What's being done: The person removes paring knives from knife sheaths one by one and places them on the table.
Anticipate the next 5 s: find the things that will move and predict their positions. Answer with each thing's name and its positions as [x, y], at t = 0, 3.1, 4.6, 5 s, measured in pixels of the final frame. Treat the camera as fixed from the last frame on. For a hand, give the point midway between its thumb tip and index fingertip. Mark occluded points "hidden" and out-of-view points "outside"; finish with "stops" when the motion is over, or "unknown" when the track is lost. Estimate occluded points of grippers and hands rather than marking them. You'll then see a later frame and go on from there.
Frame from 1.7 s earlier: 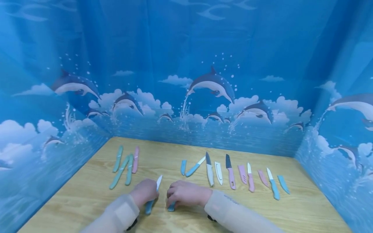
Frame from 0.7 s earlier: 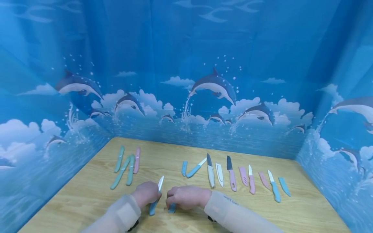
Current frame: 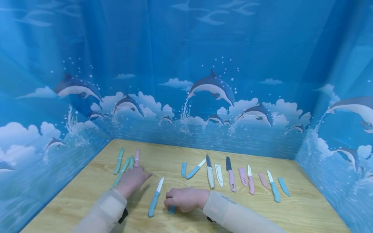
green paring knife with white blade: [119, 162] [117, 156] [195, 185] [197, 187]
green knife sheath: [121, 155] [124, 149] [203, 184] [204, 186]
left hand: [147, 170] [117, 160] [197, 187] [199, 189]
right hand: [170, 209] [177, 194] [200, 181] [200, 186]

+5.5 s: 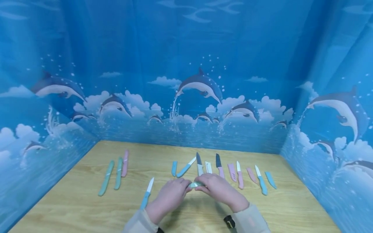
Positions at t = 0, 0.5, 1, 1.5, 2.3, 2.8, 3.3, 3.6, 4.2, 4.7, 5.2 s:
green knife sheath: [198, 184] [198, 185] [199, 185] [200, 185] [201, 185] [202, 185] [202, 185] [203, 184] [204, 184] [205, 183] [208, 182]
right hand: [193, 187] [193, 187] [195, 187] [195, 188] [196, 187] [197, 187] [197, 187] [197, 187] [199, 187] stops

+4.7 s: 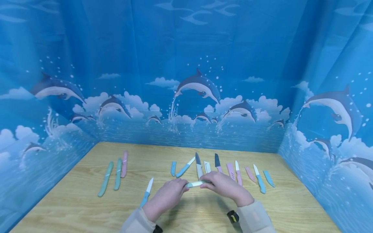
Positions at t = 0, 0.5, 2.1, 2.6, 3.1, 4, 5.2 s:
green paring knife with white blade: [188, 185] [188, 184] [174, 198] [177, 194] [176, 195] [179, 203] [179, 203]
green knife sheath: [205, 182] [207, 181] [194, 208] [191, 204] stops
left hand: [188, 189] [188, 188] [178, 204] [178, 204] [177, 196] [119, 158] unknown
right hand: [199, 186] [200, 185] [193, 213] [188, 214] stops

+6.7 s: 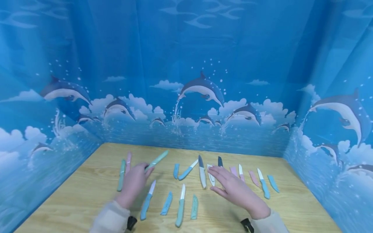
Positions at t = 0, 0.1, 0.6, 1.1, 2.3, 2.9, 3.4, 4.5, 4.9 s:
green paring knife with white blade: [150, 167] [161, 168] [190, 188] [192, 193] [194, 194] stops
green knife sheath: [160, 158] [171, 160] [202, 185] [202, 191] [205, 193] [205, 192] [207, 192] [209, 193] [210, 192]
left hand: [151, 168] [161, 170] [192, 190] [197, 194] stops
right hand: [208, 180] [208, 179] [204, 183] [200, 192] [201, 195] [202, 195] [203, 195] stops

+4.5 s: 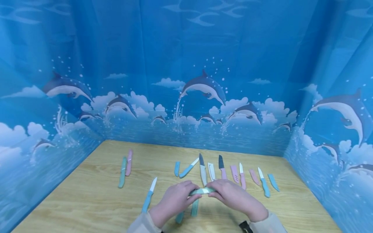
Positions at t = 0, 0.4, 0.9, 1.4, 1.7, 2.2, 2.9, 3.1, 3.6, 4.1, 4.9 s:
green knife sheath: [210, 190] [212, 190] [213, 190] [213, 189] [214, 189] [215, 189] [216, 189] [216, 188] [217, 188] [219, 188] [225, 189]
right hand: [205, 192] [207, 192] [207, 192] [208, 192] [209, 192] [209, 192] [211, 191] [212, 191] [213, 190] [214, 190] [220, 191]

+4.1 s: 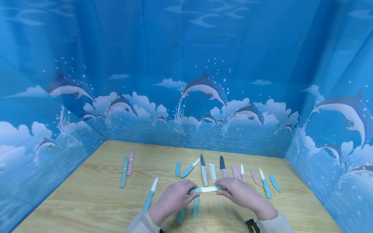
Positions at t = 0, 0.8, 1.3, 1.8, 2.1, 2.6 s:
green paring knife with white blade: [197, 190] [195, 190] [204, 206] [206, 211] stops
green knife sheath: [220, 188] [226, 189] [220, 212] [219, 210] [218, 205] [218, 205]
left hand: [198, 194] [195, 195] [203, 208] [205, 212] [207, 209] [206, 203]
right hand: [214, 190] [221, 191] [217, 217] [215, 220] [216, 216] [216, 217]

